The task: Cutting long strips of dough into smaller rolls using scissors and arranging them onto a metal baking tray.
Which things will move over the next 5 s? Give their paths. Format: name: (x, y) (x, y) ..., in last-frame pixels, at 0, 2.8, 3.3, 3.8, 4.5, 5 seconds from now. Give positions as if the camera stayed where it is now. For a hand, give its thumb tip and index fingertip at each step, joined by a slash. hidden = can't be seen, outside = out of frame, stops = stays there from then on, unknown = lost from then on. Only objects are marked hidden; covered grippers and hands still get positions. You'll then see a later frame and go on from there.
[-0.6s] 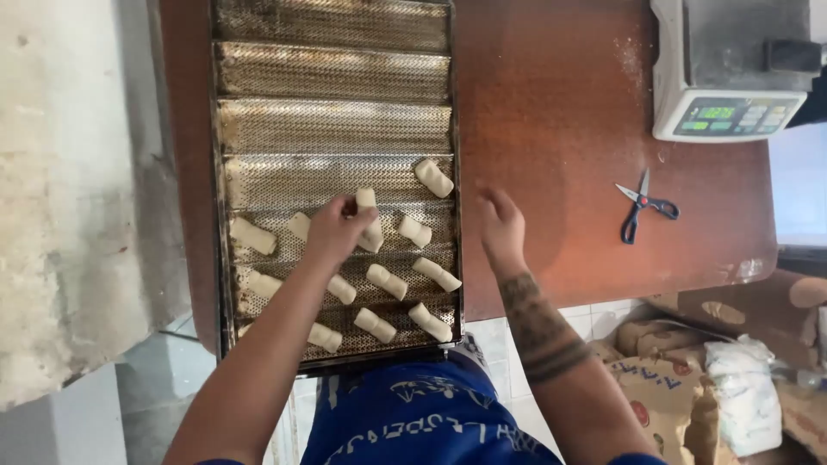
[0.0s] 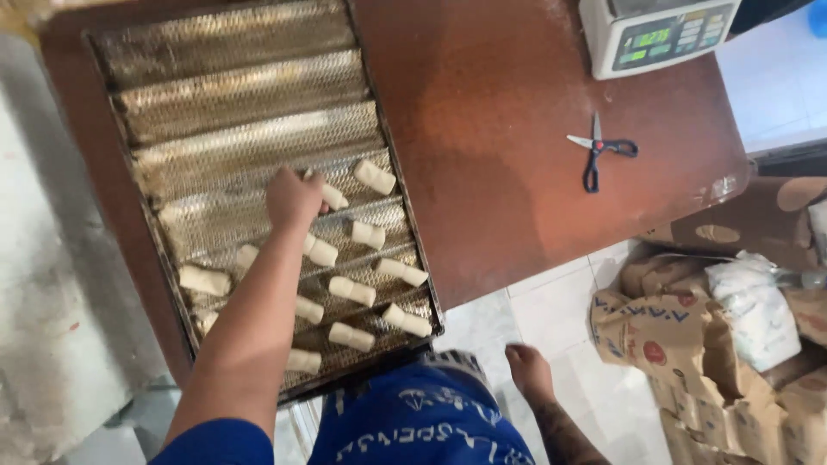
scissors with dark handles: (598, 147) (598, 147) (598, 147) (598, 147) (592, 159) (593, 245)
small dough roll: (329, 194) hidden (300, 180) stops
bunch of long dough strips: hidden outside (616, 222) (495, 143) stops
long dough strip: hidden hidden hidden (501, 177) (495, 179) (506, 223)
right hand: (510, 349)/(507, 346) outside (689, 256)/(642, 238) (612, 142)/(620, 119) (595, 192)/(596, 186) (599, 263)/(587, 254)

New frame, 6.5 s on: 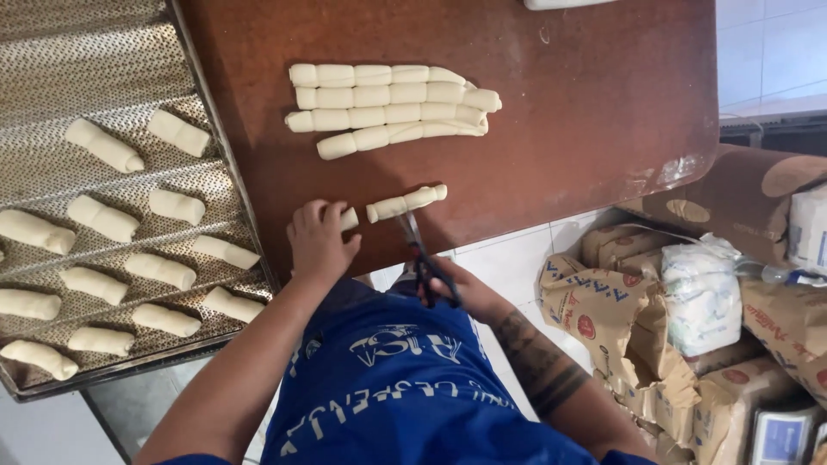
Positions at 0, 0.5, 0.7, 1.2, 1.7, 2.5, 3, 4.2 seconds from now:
scissors with dark handles: (420, 252) (433, 250) (434, 241) (439, 228) (494, 191) (496, 162) stops
small dough roll: (344, 221) (331, 232) (331, 232) (331, 232) (331, 232) (331, 232) (230, 293) (77, 168)
small dough roll: hidden hidden hidden hidden (375, 200) (346, 271) (260, 306) hidden
left hand: (353, 234)/(343, 207) (386, 221)/(387, 200) (389, 219)/(389, 200) (392, 218)/(393, 197) (384, 218)/(369, 195) (357, 290)/(335, 264) (259, 348)/(246, 319) (150, 330)/(166, 310)
right hand: (423, 280)/(417, 268) (430, 269)/(421, 262) (434, 258)/(422, 254) (441, 244)/(433, 248) (506, 224)/(513, 185) (433, 202)/(435, 183) (237, 324)/(234, 301) (76, 195)/(99, 168)

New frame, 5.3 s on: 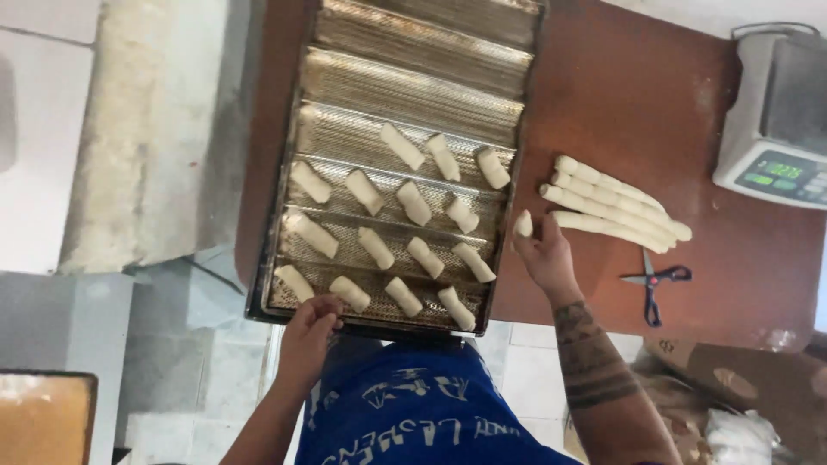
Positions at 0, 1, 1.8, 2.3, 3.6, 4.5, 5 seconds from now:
scissors with dark handles: (653, 280) (653, 280) (653, 280) (653, 280) (651, 327) (609, 285) (647, 300)
long dough strip: (607, 229) (607, 229) (607, 229) (607, 229) (608, 254) (630, 247) (628, 246)
left hand: (330, 319)/(338, 304) (275, 352)/(279, 336) (274, 340)/(276, 331) (450, 276)/(452, 267) (565, 282)/(544, 265) (556, 281)/(541, 265) (584, 268)/(585, 249)
right hand: (512, 236)/(526, 219) (355, 139)/(369, 111) (439, 194)/(455, 174) (626, 314)/(657, 286) (667, 334)/(643, 346) (613, 304)/(606, 306) (655, 312)/(633, 312)

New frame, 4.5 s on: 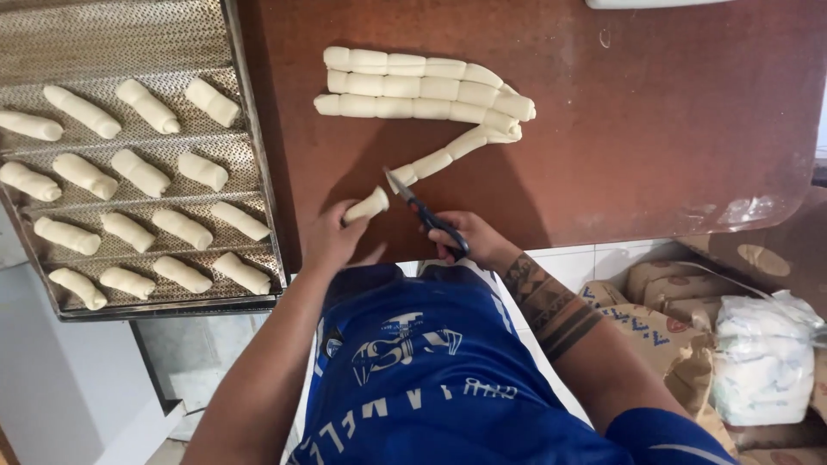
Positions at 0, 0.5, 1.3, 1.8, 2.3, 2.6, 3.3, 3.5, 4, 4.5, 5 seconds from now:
scissors with dark handles: (423, 212) (469, 223) (516, 218) (478, 208) (540, 210) (466, 213) (398, 144) (439, 174) (439, 161) (482, 185) (477, 170)
long dough strip: (446, 154) (459, 150) (476, 147) (460, 174) hidden hidden hidden hidden hidden hidden hidden
long dough strip: (411, 108) (411, 108) (411, 108) (411, 108) (411, 108) (422, 114) (432, 108) (432, 108) (447, 109) (463, 110) (466, 125)
left hand: (369, 220)/(360, 201) (423, 190)/(418, 166) (459, 178)/(454, 149) (430, 202)/(433, 177) (391, 153)/(378, 121) (363, 142)/(345, 118) (341, 169)/(329, 147) (365, 144)/(357, 111) (397, 158)/(396, 133) (430, 143)/(422, 112) (422, 164)/(420, 145)
right hand: (426, 237)/(428, 239) (470, 239)/(465, 239) (514, 243)/(510, 244) (481, 225)/(479, 229) (520, 237)/(530, 227) (457, 233)/(455, 228) (394, 176)/(405, 181) (429, 200)/(433, 203) (428, 182)/(437, 188) (474, 205)/(471, 216) (471, 185)/(468, 195)

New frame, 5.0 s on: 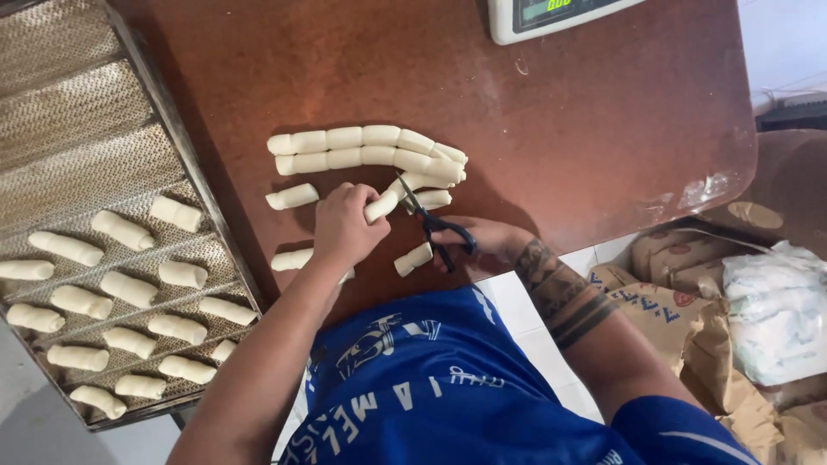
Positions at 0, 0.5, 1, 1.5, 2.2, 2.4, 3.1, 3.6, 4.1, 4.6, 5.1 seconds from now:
scissors with dark handles: (428, 221) (477, 204) (494, 162) (480, 180) (543, 181) (552, 184) (537, 287) (469, 276) (505, 274) (494, 266) (499, 262)
bunch of long dough strips: (366, 150) (366, 150) (351, 145) (340, 145) hidden hidden hidden hidden hidden hidden hidden
long dough strip: (366, 156) (366, 156) (346, 153) (337, 162) (376, 134) stops
long dough strip: (362, 136) (362, 136) (344, 133) (336, 139) (207, 142) (301, 148) (498, 215) (499, 218) (522, 213) (523, 212) (529, 206)
left hand: (379, 221)/(374, 204) (391, 261)/(383, 244) (446, 173)/(459, 144) (424, 123)/(416, 115) (159, 101)/(166, 80) (338, 147)/(298, 81) (427, 228)/(420, 216) (423, 245)/(413, 234) (393, 230)/(379, 205) (451, 231)/(454, 214) (422, 231)/(426, 207)
right hand: (424, 237)/(427, 243) (464, 237)/(465, 226) (459, 186)/(472, 156) (487, 168)/(474, 160) (517, 198)/(534, 177) (521, 199)/(537, 180) (523, 301)/(516, 289) (475, 297)/(462, 300) (497, 298)/(491, 294) (487, 278)/(485, 284) (482, 289)/(487, 286)

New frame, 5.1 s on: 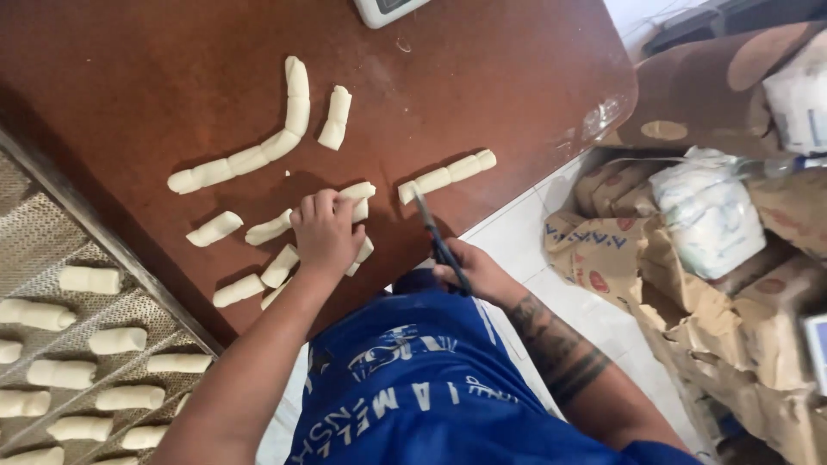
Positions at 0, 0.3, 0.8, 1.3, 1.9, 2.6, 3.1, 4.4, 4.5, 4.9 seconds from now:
scissors with dark handles: (435, 238) (471, 242) (470, 203) (511, 159) (364, 217) (239, 211) (282, 202) (296, 161) stops
long dough strip: (269, 149) (269, 149) (269, 149) (269, 149) (276, 152) (241, 155) (275, 138) (265, 123) (266, 123) (257, 123)
left hand: (358, 229)/(354, 204) (416, 206)/(414, 183) (422, 202)/(428, 180) (419, 203)/(401, 164) (228, 197)/(206, 168) (223, 215)/(214, 197) (259, 184)/(249, 162) (268, 165)/(265, 145) (266, 166)/(264, 146) (265, 166)/(253, 144)
right hand: (426, 268)/(432, 263) (460, 254)/(461, 257) (467, 215)/(464, 226) (502, 185)/(507, 167) (363, 241)/(362, 237) (233, 228)/(254, 234) (269, 219)/(291, 226) (295, 175)/(316, 183) (298, 173)/(317, 181) (291, 171)/(310, 183)

